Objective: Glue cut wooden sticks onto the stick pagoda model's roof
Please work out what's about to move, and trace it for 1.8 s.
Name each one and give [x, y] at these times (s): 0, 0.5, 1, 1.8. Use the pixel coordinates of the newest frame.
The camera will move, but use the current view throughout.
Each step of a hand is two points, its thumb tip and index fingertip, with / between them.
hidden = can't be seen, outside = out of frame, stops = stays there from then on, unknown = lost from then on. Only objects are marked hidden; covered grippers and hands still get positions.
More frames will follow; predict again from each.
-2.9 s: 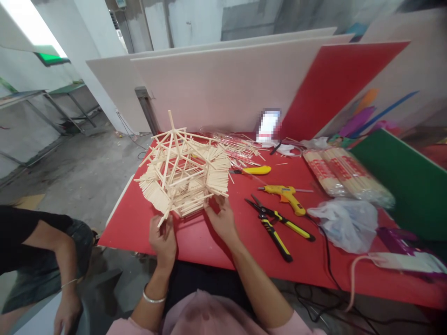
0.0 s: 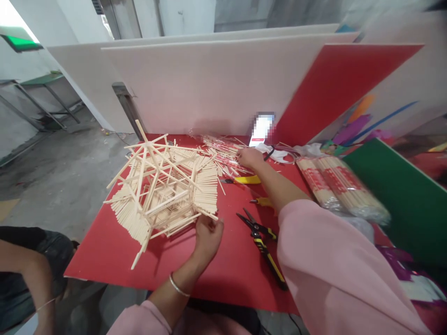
left hand: [222, 220]/[218, 213] [225, 220]/[221, 214] [247, 248]/[247, 236] [216, 278]/[218, 288]

